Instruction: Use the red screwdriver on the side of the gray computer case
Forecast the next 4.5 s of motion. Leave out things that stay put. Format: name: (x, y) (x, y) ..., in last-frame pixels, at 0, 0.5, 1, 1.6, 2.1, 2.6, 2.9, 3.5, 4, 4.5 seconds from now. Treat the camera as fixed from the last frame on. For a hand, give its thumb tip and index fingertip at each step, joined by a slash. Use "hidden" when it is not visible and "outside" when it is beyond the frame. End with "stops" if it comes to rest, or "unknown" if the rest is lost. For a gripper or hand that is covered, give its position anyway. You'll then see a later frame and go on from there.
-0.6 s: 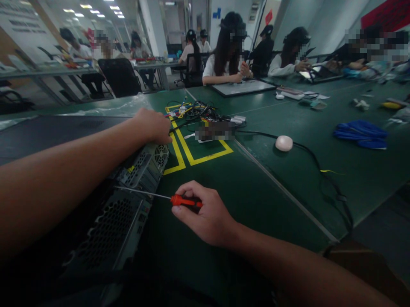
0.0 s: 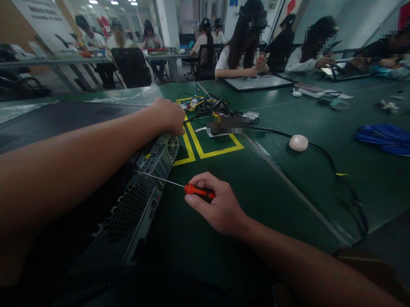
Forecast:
right hand: (185, 197)/(188, 190) (184, 197)/(188, 189) (188, 192)/(185, 190) (186, 197)/(190, 190) (186, 198)/(190, 191) (186, 197)/(190, 190) (186, 197)/(189, 190) (188, 189)/(185, 190) (186, 196)/(189, 190) (186, 198)/(189, 191)

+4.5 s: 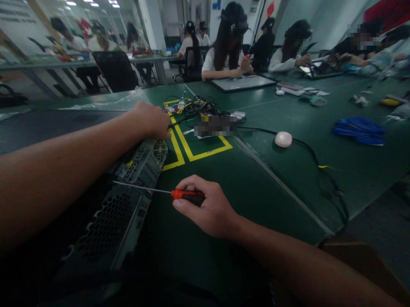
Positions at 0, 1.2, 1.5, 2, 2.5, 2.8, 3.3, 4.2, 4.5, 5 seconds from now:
right hand: (173, 203)/(176, 196) (173, 202)/(175, 196) (175, 194)/(172, 198) (171, 204)/(178, 196) (172, 204)/(178, 196) (171, 204)/(178, 196) (172, 205)/(178, 196) (172, 199)/(176, 195) (173, 196)/(172, 194) (171, 204)/(175, 197)

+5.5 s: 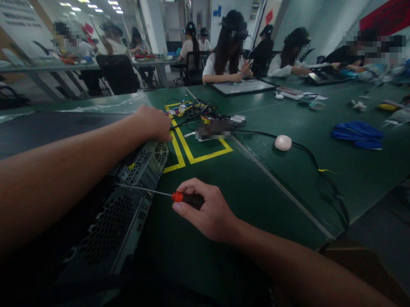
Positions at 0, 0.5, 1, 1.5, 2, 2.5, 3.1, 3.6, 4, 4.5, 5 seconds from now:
right hand: (172, 206)/(177, 200) (171, 207)/(176, 200) (171, 206)/(176, 200) (175, 197)/(171, 202) (172, 207)/(178, 200) (172, 206)/(178, 200) (172, 207)/(178, 200) (172, 206)/(176, 199) (176, 196)/(172, 200) (173, 206)/(176, 198) (173, 206)/(176, 198)

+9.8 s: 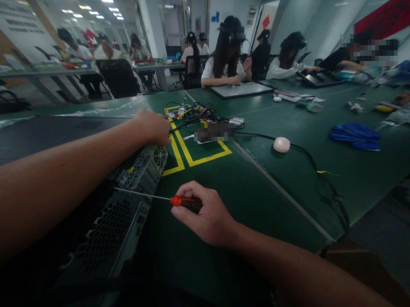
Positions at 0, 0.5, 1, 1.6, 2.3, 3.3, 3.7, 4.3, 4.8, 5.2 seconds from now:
right hand: (171, 211)/(177, 203) (171, 211)/(176, 203) (171, 211)/(176, 203) (171, 211)/(176, 203) (173, 202)/(171, 202) (170, 210)/(175, 203) (171, 210)/(176, 203) (171, 207)/(173, 202) (171, 212)/(176, 203) (171, 211)/(176, 204)

